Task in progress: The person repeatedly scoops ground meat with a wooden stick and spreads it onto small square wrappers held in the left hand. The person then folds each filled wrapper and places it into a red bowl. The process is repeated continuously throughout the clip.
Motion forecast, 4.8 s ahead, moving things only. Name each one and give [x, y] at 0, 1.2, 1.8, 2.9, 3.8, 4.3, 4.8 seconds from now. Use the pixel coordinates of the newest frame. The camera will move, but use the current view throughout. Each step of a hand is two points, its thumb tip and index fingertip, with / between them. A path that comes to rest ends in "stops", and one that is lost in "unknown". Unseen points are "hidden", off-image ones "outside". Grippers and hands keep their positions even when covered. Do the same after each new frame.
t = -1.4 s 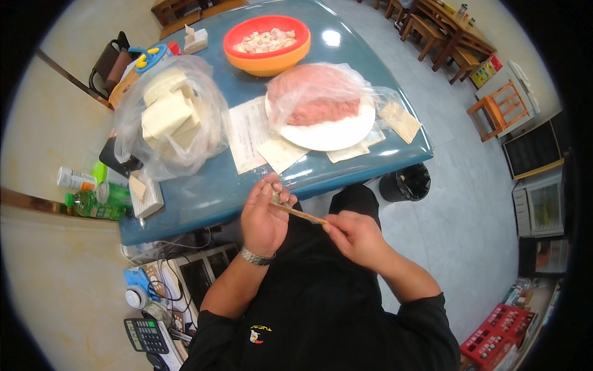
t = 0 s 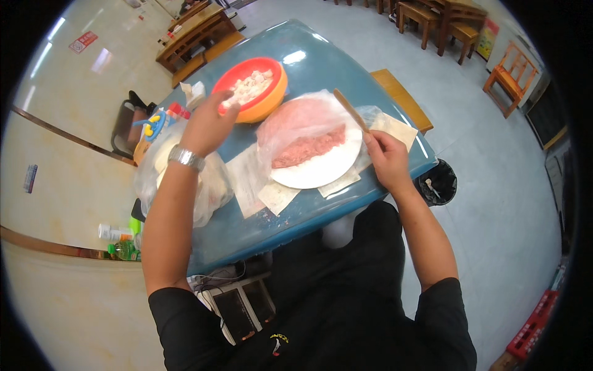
wooden spreading stick: [352, 112] [344, 118] [344, 118] [340, 150] [351, 149] [341, 153] [336, 171]
square wonton wrapper: hidden [177, 172] [160, 176] [255, 225] [272, 208] [291, 215] [306, 208]
left hand: [236, 107]/[227, 94] [183, 179]/[183, 177] [146, 167]/[154, 164] [239, 219]/[245, 203] [258, 201]/[267, 183] [279, 207]/[286, 190] [295, 195]/[301, 178]
right hand: [364, 138]/[364, 136] [361, 141]/[363, 136] [361, 141]/[362, 137] [368, 155]/[360, 146] [380, 144]/[367, 140] [376, 159]/[364, 152] [372, 178]/[357, 168]

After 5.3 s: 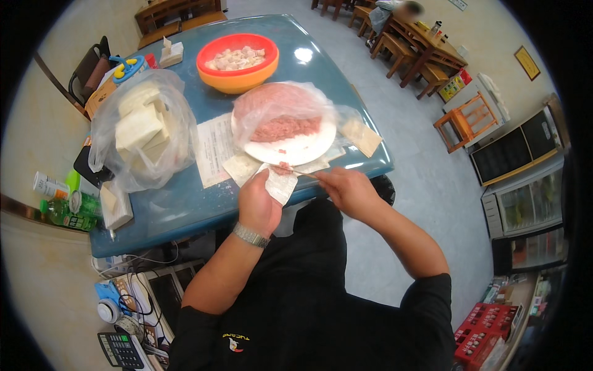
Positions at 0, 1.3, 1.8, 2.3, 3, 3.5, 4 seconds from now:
wooden spreading stick: [300, 173] [291, 191] [269, 200] [277, 196] [282, 184] [267, 196] [264, 220]
square wonton wrapper: [279, 184] [261, 184] [259, 183] [257, 188] [249, 195] [247, 190] [238, 188]
left hand: [264, 168]/[272, 154] [237, 178]/[254, 160] [236, 179]/[251, 158] [229, 183]/[248, 163] [222, 195]/[244, 174] [221, 189]/[239, 167] [214, 186]/[232, 166]
right hand: [324, 185]/[318, 177] [311, 221]/[302, 201] [297, 227]/[292, 209] [304, 214]/[297, 213] [304, 203]/[295, 207] [295, 225]/[290, 205] [297, 238]/[288, 221]

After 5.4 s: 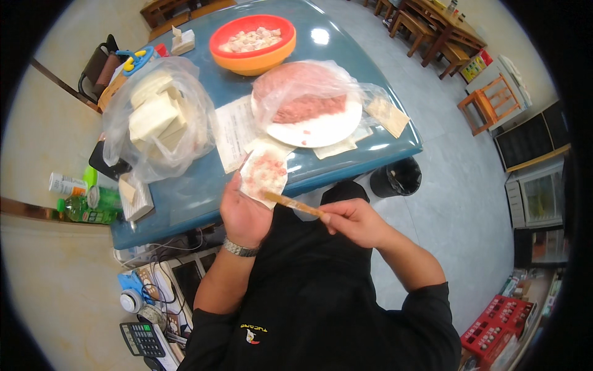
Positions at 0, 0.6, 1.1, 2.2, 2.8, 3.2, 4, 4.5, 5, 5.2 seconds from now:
wooden spreading stick: [294, 204] [304, 175] [308, 177] [284, 189] [278, 186] [294, 199] [296, 205] [299, 214] stops
square wonton wrapper: [264, 175] [268, 186] [260, 184] [257, 182] [267, 185] [241, 176] [264, 201] [260, 197] stops
left hand: [235, 173]/[255, 149] [238, 178]/[261, 157] [230, 180]/[250, 156] [226, 175]/[247, 151] [234, 176]/[254, 153] [210, 172]/[229, 149] [264, 188]/[264, 181] [263, 192]/[263, 175] [268, 190]/[265, 183] [267, 190]/[267, 184]
right hand: [325, 214]/[314, 211] [331, 194]/[322, 193] [333, 197]/[325, 196] [326, 210]/[311, 196] [318, 216]/[306, 197] [325, 220]/[316, 208] [323, 220]/[316, 207] [325, 229]/[317, 219] [334, 230]/[328, 219] [331, 230]/[325, 219]

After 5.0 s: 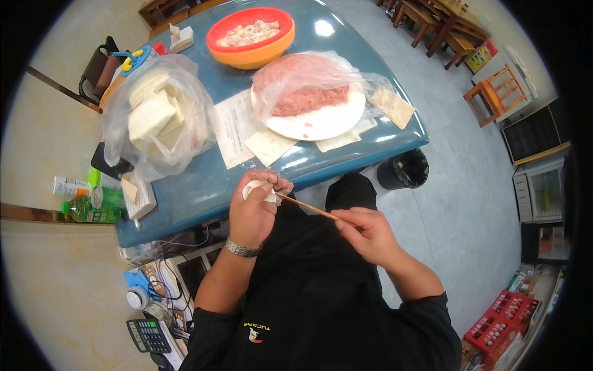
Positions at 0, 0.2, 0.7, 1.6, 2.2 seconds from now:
left hand: [270, 185]/[266, 178] [269, 185]/[268, 179] [264, 180]/[262, 173] [257, 188]/[259, 178] [261, 183]/[264, 171]
right hand: [337, 225]/[331, 214] [335, 225]/[329, 213] [331, 227]/[324, 215] [325, 225]/[319, 215] [320, 219]/[314, 209]

